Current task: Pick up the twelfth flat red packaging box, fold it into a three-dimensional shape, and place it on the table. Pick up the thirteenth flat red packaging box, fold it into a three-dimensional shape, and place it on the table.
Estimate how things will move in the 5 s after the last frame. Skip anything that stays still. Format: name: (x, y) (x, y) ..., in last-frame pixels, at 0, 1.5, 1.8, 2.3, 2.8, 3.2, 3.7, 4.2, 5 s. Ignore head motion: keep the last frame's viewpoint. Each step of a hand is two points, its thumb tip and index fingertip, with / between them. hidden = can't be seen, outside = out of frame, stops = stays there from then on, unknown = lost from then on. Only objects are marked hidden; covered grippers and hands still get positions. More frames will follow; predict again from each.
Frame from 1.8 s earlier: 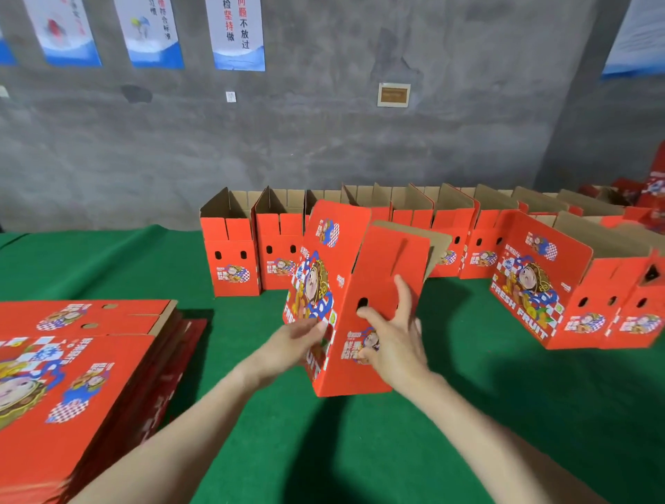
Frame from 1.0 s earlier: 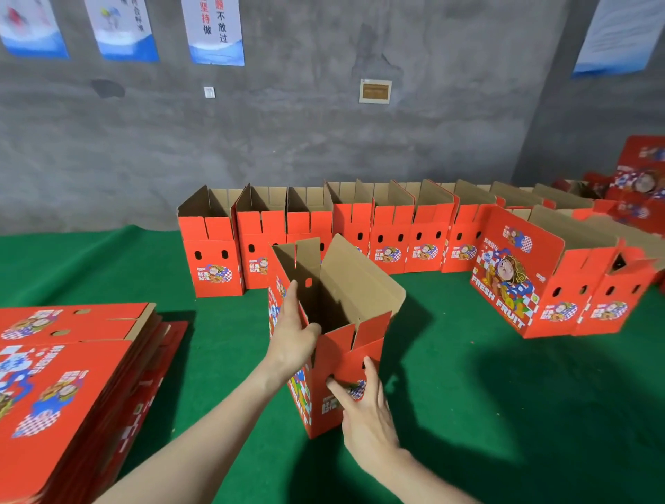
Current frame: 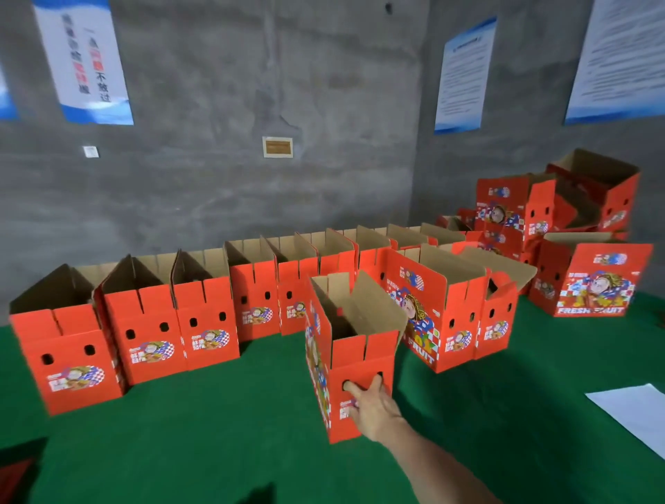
red fruit packaging box: outside outside outside outside outside (24, 497) (135, 429) (149, 444) (113, 472)

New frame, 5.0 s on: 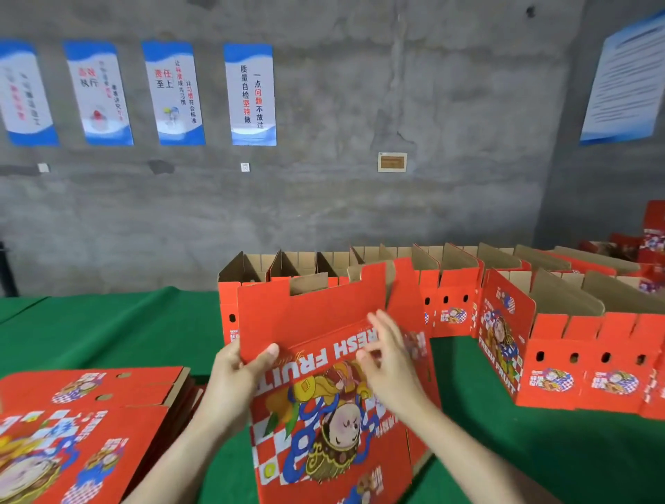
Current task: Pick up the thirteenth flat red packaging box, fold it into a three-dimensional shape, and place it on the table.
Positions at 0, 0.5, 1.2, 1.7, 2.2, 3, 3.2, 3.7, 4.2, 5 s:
red fruit packaging box: (332, 395) (341, 403) (344, 410) (348, 427) (353, 438) (353, 439) (353, 440) (354, 444) (353, 453) (356, 461)
left hand: (276, 346)/(278, 340) (262, 338)/(263, 335) (265, 335)/(244, 372) (256, 366)/(256, 352) (267, 404)/(275, 356) (307, 376)/(309, 328) (305, 377)/(312, 335) (296, 358)/(294, 369) (319, 386)/(307, 354) (337, 413)/(316, 362)
right hand: (354, 351)/(363, 310) (394, 317)/(399, 320) (424, 324)/(430, 340) (426, 345)/(450, 384) (421, 382)/(424, 323) (414, 369)/(398, 368) (419, 355)/(407, 361) (396, 357)/(388, 359) (375, 387)/(372, 347) (388, 399)/(379, 350)

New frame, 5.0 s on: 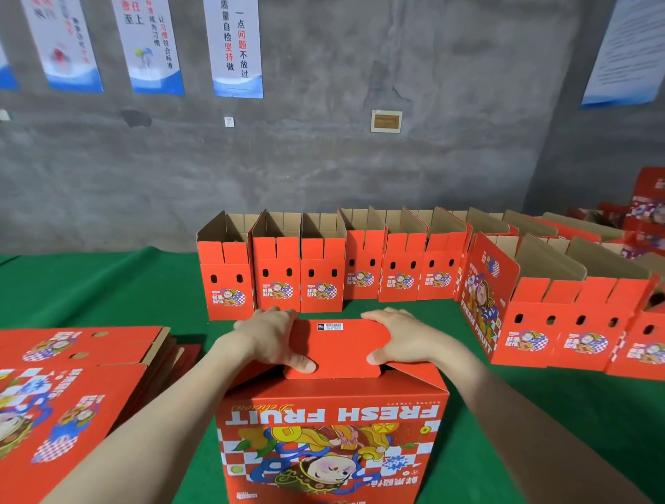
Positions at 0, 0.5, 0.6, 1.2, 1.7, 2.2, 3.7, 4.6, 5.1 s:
red fruit packaging box: (332, 416) (332, 418) (333, 417) (321, 419) (311, 351) (358, 339) hidden hidden hidden
left hand: (314, 371)/(295, 322) (312, 368)/(293, 326) (312, 364)/(296, 324) (272, 336)/(251, 352) (206, 301)/(221, 319) (337, 350)/(345, 362) unknown
right hand: (367, 358)/(360, 310) (362, 360)/(360, 311) (364, 359)/(361, 309) (398, 392)/(395, 418) (396, 327)/(388, 316) (361, 380)/(362, 356) unknown

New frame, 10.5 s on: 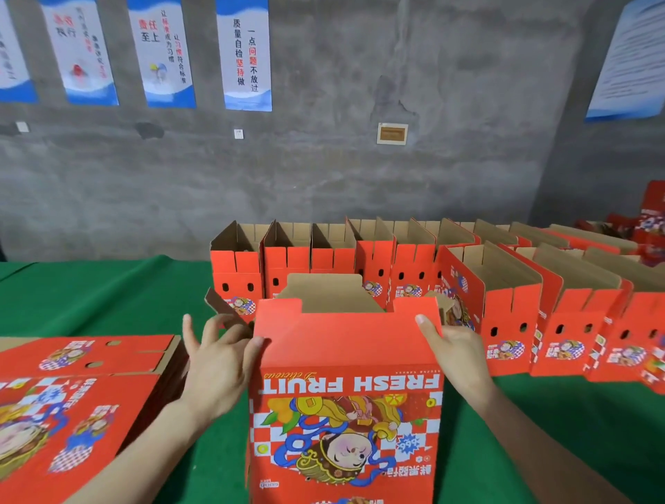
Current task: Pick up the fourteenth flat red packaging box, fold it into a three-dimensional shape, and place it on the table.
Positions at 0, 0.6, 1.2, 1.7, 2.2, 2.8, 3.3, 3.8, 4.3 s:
red fruit packaging box: (345, 395) (344, 400) (344, 399) (345, 405) (343, 407) (341, 403) (344, 423) stops
left hand: (264, 333)/(252, 359) (263, 355)/(196, 320) (243, 364)/(254, 312) (242, 374)/(251, 318) (287, 366)/(296, 319) (287, 367)/(292, 315) (284, 337)/(293, 339) (313, 371)/(297, 316) (292, 329)/(275, 300)
right hand: (419, 320)/(447, 357) (411, 345)/(434, 311) (404, 344)/(402, 333) (370, 334)/(357, 303) (366, 340)/(356, 311) (400, 350)/(392, 362) (399, 320)/(391, 316) (372, 371)/(372, 318) (386, 329)/(390, 312)

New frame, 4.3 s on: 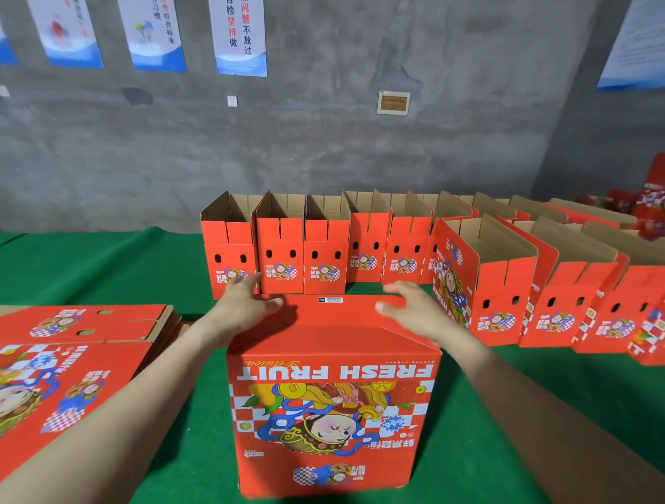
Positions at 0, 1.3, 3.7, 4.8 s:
red fruit packaging box: (332, 393) (318, 298) hidden (477, 284)
left hand: (281, 298)/(263, 269) (204, 310)/(230, 317) unknown
right hand: (376, 299)/(381, 282) (376, 339)/(388, 300) unknown

